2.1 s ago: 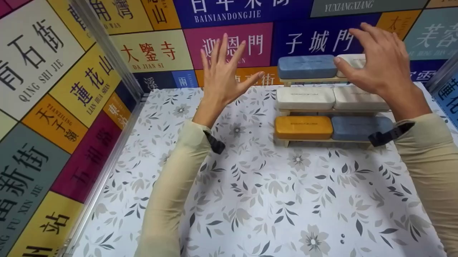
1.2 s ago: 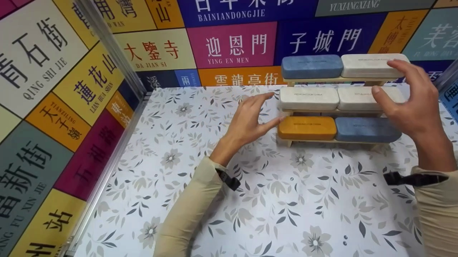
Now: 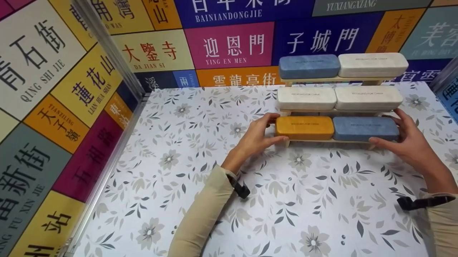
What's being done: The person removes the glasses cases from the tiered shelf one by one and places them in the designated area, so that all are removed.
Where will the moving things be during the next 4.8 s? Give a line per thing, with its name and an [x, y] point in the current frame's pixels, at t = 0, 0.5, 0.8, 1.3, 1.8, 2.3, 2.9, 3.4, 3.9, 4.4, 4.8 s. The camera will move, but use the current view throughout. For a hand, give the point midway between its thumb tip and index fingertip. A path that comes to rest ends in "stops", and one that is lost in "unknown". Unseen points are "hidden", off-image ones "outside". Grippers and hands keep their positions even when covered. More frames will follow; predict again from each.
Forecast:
orange glasses case: [304, 127] [304, 127] [304, 127] [304, 128] [307, 128] [287, 100] [248, 82] [244, 100] [250, 111] [252, 110] [251, 106]
left hand: [289, 123] [288, 123] [288, 123] [287, 123] [288, 121] [266, 99] [230, 84] [232, 97] [238, 106] [240, 106] [240, 103]
right hand: [387, 119] [380, 126] stops

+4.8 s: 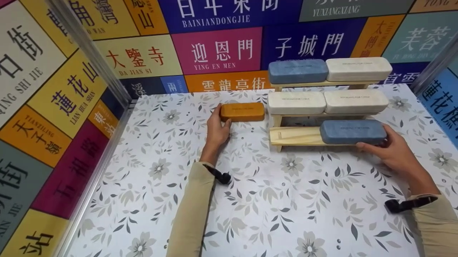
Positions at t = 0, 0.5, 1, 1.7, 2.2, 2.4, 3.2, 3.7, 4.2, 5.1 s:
blue glasses case: [354, 132] [354, 132] [354, 132] [354, 132] [354, 132] [353, 131] [355, 131] [354, 132] [348, 131] [323, 113]
left hand: [230, 108] [232, 108] [246, 94] [314, 123] [327, 128] [332, 125] [335, 126] [340, 130] [336, 129] [305, 113]

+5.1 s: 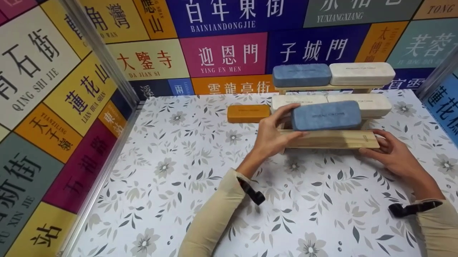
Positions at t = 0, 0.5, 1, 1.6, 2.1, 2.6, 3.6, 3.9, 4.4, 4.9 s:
blue glasses case: [326, 116] [293, 102] [256, 96] [235, 99] [220, 103] [212, 108] [203, 116] stops
left hand: [307, 116] [273, 104] [240, 99] [222, 99] [209, 102] [200, 104] [192, 110] [191, 111] [193, 111] [197, 111]

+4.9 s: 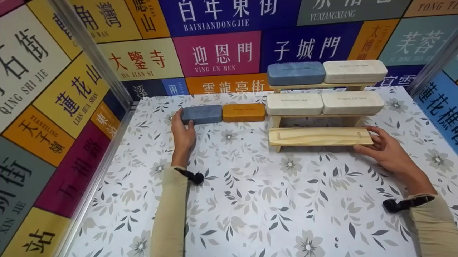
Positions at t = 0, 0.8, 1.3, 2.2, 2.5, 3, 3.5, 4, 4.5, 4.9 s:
white glasses case: [295, 104] [295, 104] [295, 104] [294, 104] [291, 104] [283, 104] [273, 104] [260, 109] [244, 109] [242, 119]
left hand: [192, 111] [233, 97] [269, 104] [279, 101] [277, 102] [269, 102] [258, 102] [245, 106] [230, 108] [230, 114]

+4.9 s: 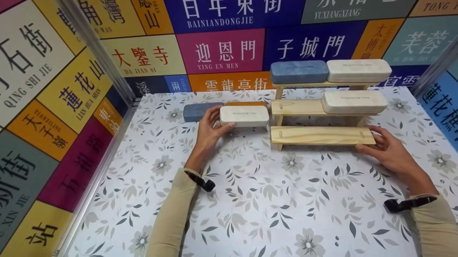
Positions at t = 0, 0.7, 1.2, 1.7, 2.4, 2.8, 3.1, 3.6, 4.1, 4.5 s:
white glasses case: [244, 116] [248, 125] stops
left hand: [232, 111] [238, 119] [237, 120] [237, 119] [238, 117] [258, 110] [283, 110] [310, 107] [324, 99] [333, 95]

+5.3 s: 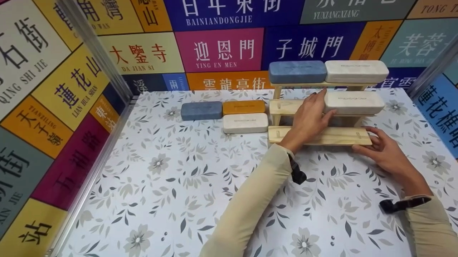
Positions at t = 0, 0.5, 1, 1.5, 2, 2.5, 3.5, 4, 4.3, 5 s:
white glasses case: [354, 103] [350, 103] [342, 104] [324, 108] [309, 112] [278, 114] [221, 119] [202, 119] [196, 123] [198, 125]
left hand: [334, 96] [332, 98] [327, 102] [307, 107] [292, 109] [262, 112] [207, 118] [189, 117] [183, 120] [185, 121]

